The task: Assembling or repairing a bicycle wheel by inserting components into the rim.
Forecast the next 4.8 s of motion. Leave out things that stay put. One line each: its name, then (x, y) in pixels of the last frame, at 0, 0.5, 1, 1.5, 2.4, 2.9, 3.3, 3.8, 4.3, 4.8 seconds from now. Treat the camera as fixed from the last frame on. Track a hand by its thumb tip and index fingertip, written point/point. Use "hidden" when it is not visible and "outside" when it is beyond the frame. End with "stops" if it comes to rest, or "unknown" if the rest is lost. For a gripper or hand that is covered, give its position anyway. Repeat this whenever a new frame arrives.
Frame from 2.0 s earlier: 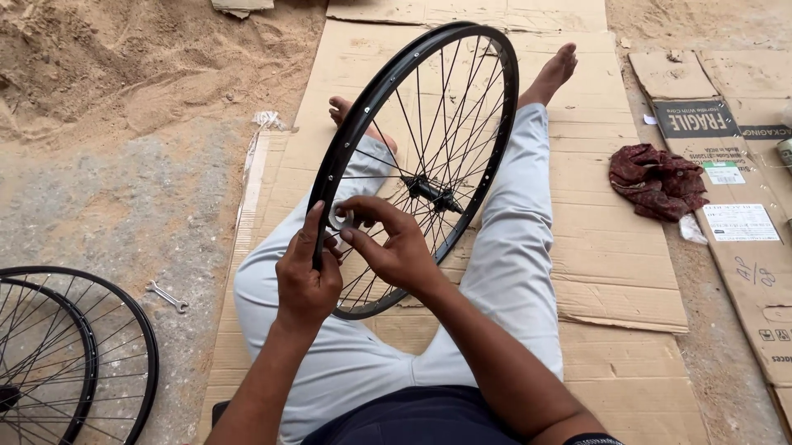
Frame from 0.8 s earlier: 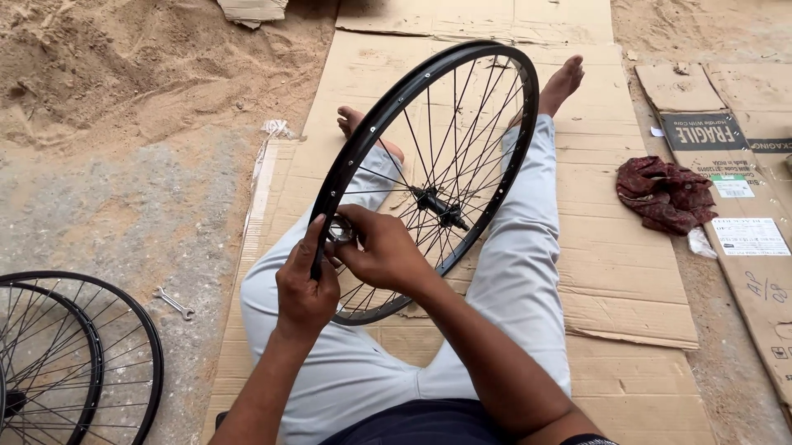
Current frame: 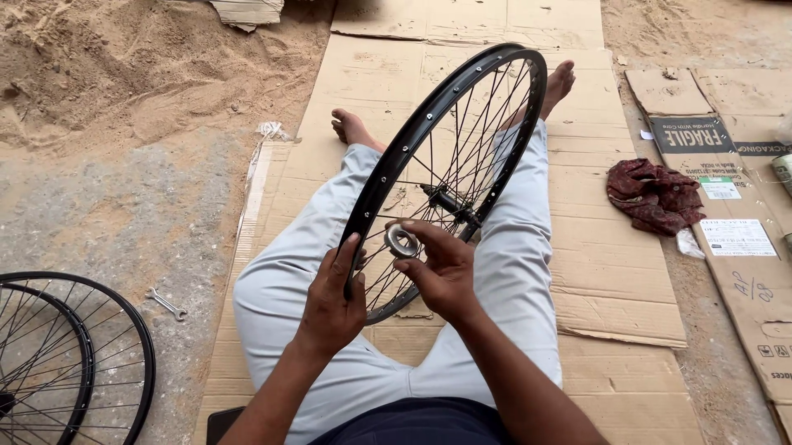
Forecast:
black spoked bicycle wheel: (449, 198) (432, 202) (431, 208) (424, 207) (435, 196) (431, 210) (430, 210) (426, 212) (432, 206) (422, 201)
round silver spoke wrench: (402, 241) (347, 217) (346, 234) (345, 225) (355, 232) (348, 234) (342, 243) (329, 239) (316, 238) (358, 221)
left hand: (362, 278)/(353, 235) (330, 267)/(332, 214) (326, 265)/(329, 213) (324, 263)/(327, 211) (328, 266)/(332, 220) (331, 268)/(333, 220) (323, 269)/(327, 223) (316, 274)/(319, 230) (307, 271)/(300, 228) (328, 276)/(299, 223)
right hand: (397, 255)/(405, 222) (354, 220)/(341, 212) (350, 243)/(349, 223) (339, 236)/(331, 221) (341, 242)/(340, 214) (339, 251)/(335, 224) (344, 256)/(341, 223) (339, 236)/(330, 222) (311, 251)/(312, 222) (355, 237)/(360, 209)

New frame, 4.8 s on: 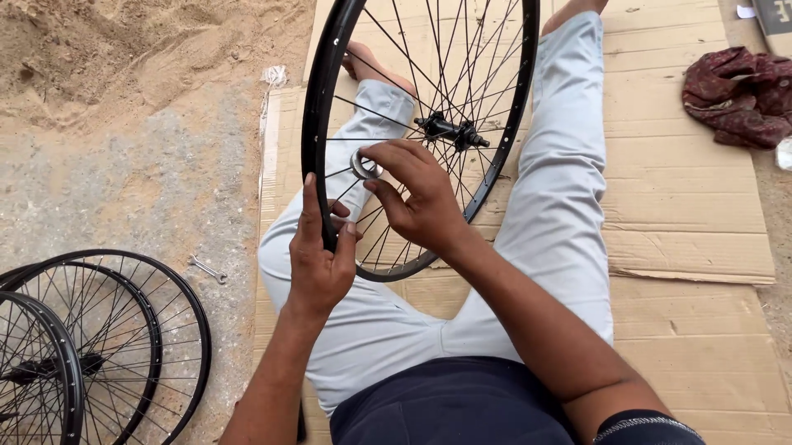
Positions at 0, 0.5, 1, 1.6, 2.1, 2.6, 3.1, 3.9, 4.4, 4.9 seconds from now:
black spoked bicycle wheel: (443, 126) (445, 132) (441, 138) (440, 136) (444, 135) (455, 140) (458, 141) (455, 135) (442, 141) (442, 147)
round silver spoke wrench: (366, 164) (332, 174) (330, 178) (329, 181) (341, 184) (352, 179) (352, 184) (394, 163) (320, 161) (323, 161)
left hand: (350, 224)/(305, 174) (334, 223)/(299, 167) (332, 225)/(296, 170) (331, 229)/(296, 179) (339, 231)/(313, 182) (336, 227)/(315, 175) (342, 222)/(321, 169) (359, 213)/(329, 162) (303, 203)/(289, 143) (306, 206)/(300, 151)
right hand: (367, 182)/(365, 150) (331, 186)/(328, 148) (336, 204)/(333, 157) (336, 212)/(331, 161) (341, 198)/(336, 164) (358, 191)/(352, 158) (348, 187)/(351, 155) (386, 183)/(393, 155) (324, 163)/(316, 132) (324, 179)/(321, 134)

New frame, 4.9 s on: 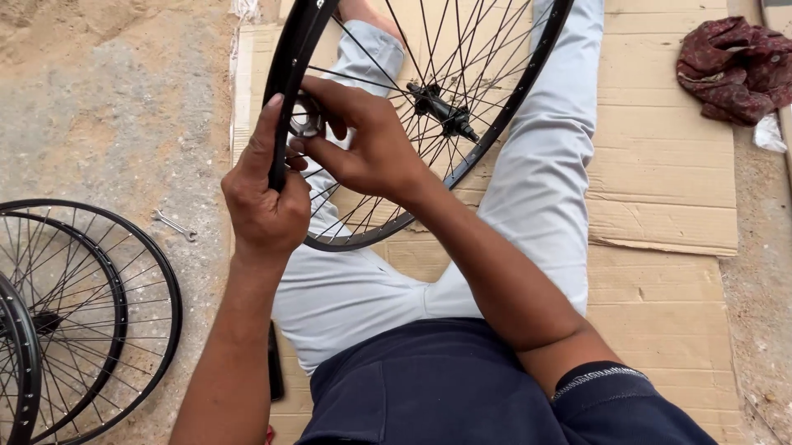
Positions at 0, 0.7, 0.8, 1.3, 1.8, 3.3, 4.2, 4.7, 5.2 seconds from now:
black spoked bicycle wheel: (436, 105) (450, 109) (455, 105) (451, 103) (455, 108) (453, 86) (472, 104) stops
round silver spoke wrench: (304, 117) (316, 124) (322, 126) (317, 114) (324, 108) (331, 120) (348, 137) (357, 148) (361, 148)
left hand: (286, 169)/(278, 105) (294, 173)/(283, 109) (297, 172)/(287, 109) (297, 167)/(291, 103) (296, 162)/(290, 95) (331, 168)/(297, 114) (339, 176)/(318, 128) (340, 177)/(318, 128) (347, 184)/(329, 136)
right hand: (306, 139)/(301, 87) (320, 144)/(308, 108) (314, 134)/(304, 100) (320, 142)/(316, 89) (313, 141)/(319, 104) (336, 137)/(335, 103) (341, 157)/(344, 111) (353, 164)/(355, 127) (344, 155)/(342, 111)

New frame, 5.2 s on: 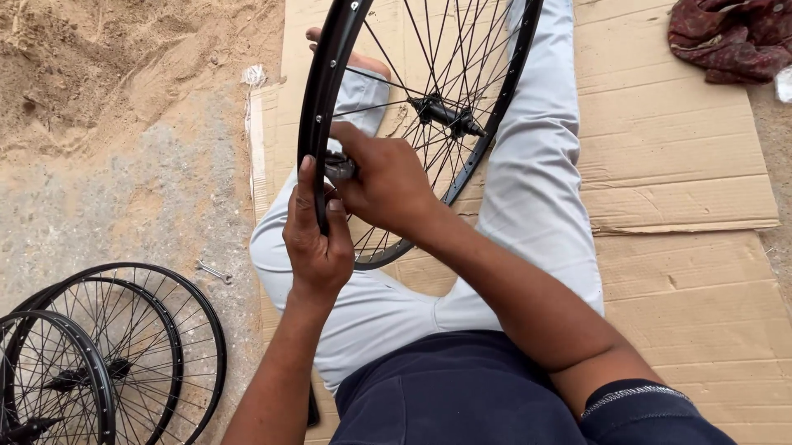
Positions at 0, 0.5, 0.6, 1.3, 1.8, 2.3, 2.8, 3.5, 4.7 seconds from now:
black spoked bicycle wheel: (439, 110) (418, 104) (416, 102) (414, 119) (384, 124) (370, 121) (367, 121) (369, 127) (408, 114)
round silver spoke wrench: (338, 166) (375, 146) (342, 178) (289, 179) (299, 163) (308, 144) (285, 158) (307, 158) (274, 156)
left hand: (331, 201)/(303, 159) (331, 211)/(281, 174) (317, 212)/(274, 168) (275, 205)/(256, 144) (278, 205)/(258, 141) (288, 203)/(265, 136) (283, 205)/(255, 134) (278, 211)/(254, 139) (275, 210)/(256, 139)
right hand: (322, 174)/(315, 134) (371, 164)/(368, 137) (351, 191)/(345, 155) (284, 183)/(268, 152) (304, 168)/(290, 140) (315, 143)/(305, 152) (300, 168)/(287, 151) (315, 175)/(293, 144) (283, 152)/(270, 149)

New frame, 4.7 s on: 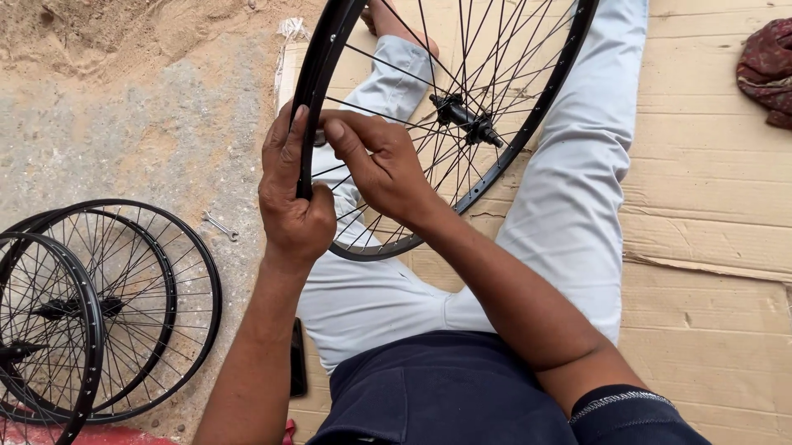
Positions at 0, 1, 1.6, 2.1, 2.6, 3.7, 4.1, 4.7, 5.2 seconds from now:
black spoked bicycle wheel: (462, 114) (483, 131) (418, 175) (488, 97) (462, 103) (462, 109) (474, 113) stops
round silver spoke wrench: (319, 136) hidden hidden hidden (344, 105) (349, 127) (355, 135) stops
left hand: (310, 191)/(306, 117) (307, 160)/(310, 99) (317, 159)/(336, 104) (354, 167)/(318, 117) (332, 170)/(307, 119) (337, 178)/(319, 125) (337, 181)/(321, 124) (347, 185)/(329, 129) (342, 185)/(327, 128)
right hand: (330, 134)/(315, 129) (336, 143)/(339, 112) unknown

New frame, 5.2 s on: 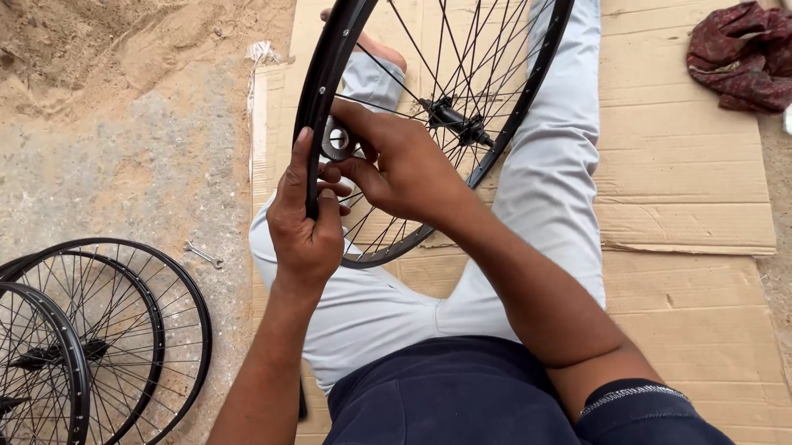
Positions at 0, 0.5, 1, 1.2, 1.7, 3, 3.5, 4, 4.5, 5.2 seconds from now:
black spoked bicycle wheel: (452, 116) (447, 117) (438, 101) (415, 121) (369, 195) (383, 132) (427, 113) (439, 129) (432, 134) (444, 141)
round silver spoke wrench: (338, 138) (362, 132) (389, 148) (451, 195) (428, 232) (403, 142) (407, 153) (419, 146) (411, 154) (398, 154)
left hand: (323, 190)/(306, 132) (343, 187)/(331, 121) (355, 193)/(341, 125) (343, 189)/(329, 126) (359, 194)/(318, 157) (375, 203)/(340, 154) (370, 201)/(359, 147) (378, 198)/(372, 142) (370, 203)/(360, 151) (356, 206)/(356, 153)
right hand: (337, 165)/(326, 114) (361, 150)/(371, 133) (401, 134)/(408, 127) (452, 180)/(446, 169) (438, 229)/(426, 211) (400, 137)/(391, 122) (381, 148)/(374, 122) (391, 142)/(390, 118) (398, 155)/(388, 137) (374, 160)/(376, 144)

